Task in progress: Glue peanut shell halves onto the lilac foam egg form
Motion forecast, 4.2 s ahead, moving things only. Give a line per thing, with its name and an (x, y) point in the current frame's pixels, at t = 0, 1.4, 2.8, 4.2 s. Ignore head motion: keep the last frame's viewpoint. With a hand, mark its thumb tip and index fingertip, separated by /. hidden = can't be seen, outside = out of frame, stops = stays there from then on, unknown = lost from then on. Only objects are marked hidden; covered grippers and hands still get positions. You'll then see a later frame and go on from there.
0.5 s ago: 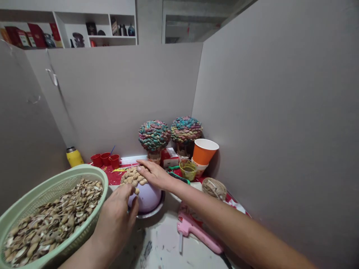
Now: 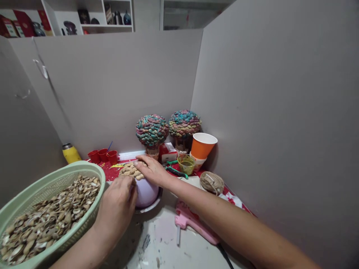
left hand: (132, 187)/(136, 186) (132, 191)/(134, 187) (128, 173)/(130, 163) (129, 177)/(132, 168)
right hand: (134, 162)/(134, 159) (135, 164)/(134, 163) (139, 162)/(136, 161) (141, 191)/(136, 191)

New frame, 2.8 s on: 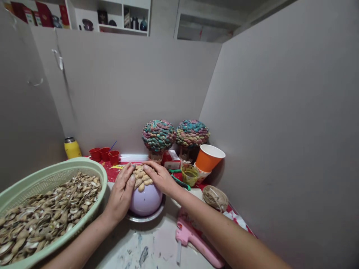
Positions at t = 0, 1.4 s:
right hand: (145, 166)/(141, 164) (145, 197)/(140, 197)

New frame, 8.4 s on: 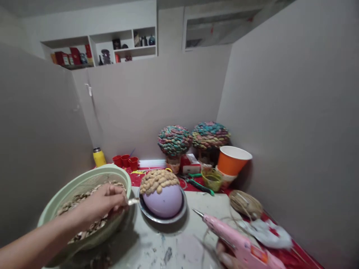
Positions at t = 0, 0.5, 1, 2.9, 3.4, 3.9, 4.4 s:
pink hot glue gun: hidden (241, 256) (239, 253) hidden (237, 253) (238, 246) (238, 255)
peanut shell half: (133, 202) (209, 266) (210, 248) (215, 268) (215, 260) stops
left hand: (129, 205)/(124, 213) (200, 260)/(195, 265) (211, 244)/(208, 249) outside/(197, 246) (216, 264)/(199, 247) (207, 263)/(198, 257) (209, 259)/(200, 251)

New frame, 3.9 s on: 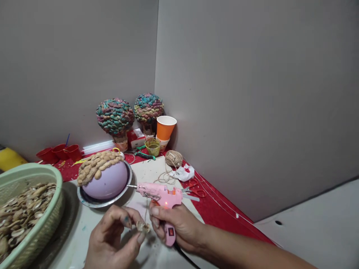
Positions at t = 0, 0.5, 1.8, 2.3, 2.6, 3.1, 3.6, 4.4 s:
pink hot glue gun: (163, 198) (162, 205) (161, 162) (132, 151) (133, 153) (133, 158) (139, 155) (125, 172)
peanut shell half: (142, 227) (145, 223) (63, 177) hidden hidden hidden (101, 186) (111, 199)
left hand: (139, 228)/(130, 230) (142, 222)/(134, 221) (68, 180)/(66, 180) (73, 175)/(73, 175) unknown
right hand: (150, 210)/(153, 220) (145, 217)/(150, 226) (146, 163)/(145, 161) (120, 151)/(120, 150) (121, 154)/(120, 151) (120, 163)/(121, 167) (123, 159)/(123, 162) (103, 183)/(119, 197)

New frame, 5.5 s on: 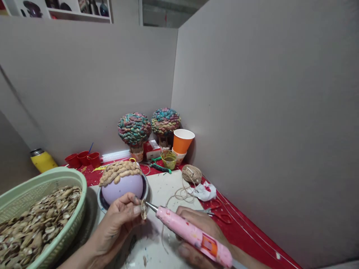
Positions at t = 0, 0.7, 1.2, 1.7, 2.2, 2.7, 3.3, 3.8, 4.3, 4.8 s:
pink hot glue gun: (192, 236) (185, 236) (184, 236) (184, 234) (184, 234) (184, 235) stops
peanut shell half: (144, 209) (145, 210) (145, 210) (145, 211) (144, 211) (143, 209) (142, 205) (141, 204) (140, 203) (139, 202)
left hand: (143, 206)/(139, 205) (145, 208)/(139, 206) (146, 209)/(139, 206) (146, 210)/(139, 206) (144, 209)/(138, 203) (143, 207)/(137, 201) (142, 205)/(135, 198) (141, 202)/(133, 196) stops
right hand: (178, 250)/(184, 247) (169, 248)/(179, 244) (173, 242)/(182, 242) (171, 239)/(180, 240) (170, 238)/(183, 239) (168, 238)/(180, 241) (170, 240)/(182, 242) (168, 241)/(179, 243) (167, 239)/(182, 243) (168, 238)/(183, 243)

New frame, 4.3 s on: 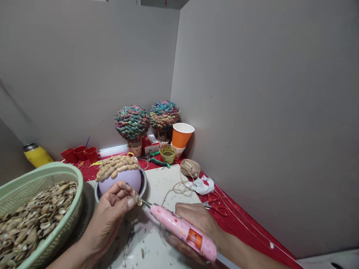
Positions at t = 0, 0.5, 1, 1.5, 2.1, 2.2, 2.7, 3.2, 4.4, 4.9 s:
pink hot glue gun: (182, 232) (182, 232) (182, 233) (184, 235) (182, 233) (182, 233) (182, 234) (181, 235) (170, 207) (170, 207)
peanut shell half: (137, 198) (137, 197) (136, 196) (138, 199) (138, 199) (138, 198) (138, 198) (138, 197) (66, 216) hidden
left hand: (136, 197)/(131, 190) (136, 196)/(129, 191) (135, 196)/(129, 190) (138, 199)/(132, 192) (141, 203)/(133, 196) (140, 202)/(132, 195) (138, 199)/(131, 193) (137, 197)/(130, 192) (50, 218)/(40, 200) unknown
right hand: (165, 234)/(179, 236) (166, 233)/(181, 236) (166, 236)/(182, 238) (166, 234)/(183, 241) (167, 237)/(181, 241) (166, 238)/(180, 241) (167, 239)/(183, 241) (164, 237)/(183, 240) (157, 184)/(158, 179) (116, 155)/(117, 158)

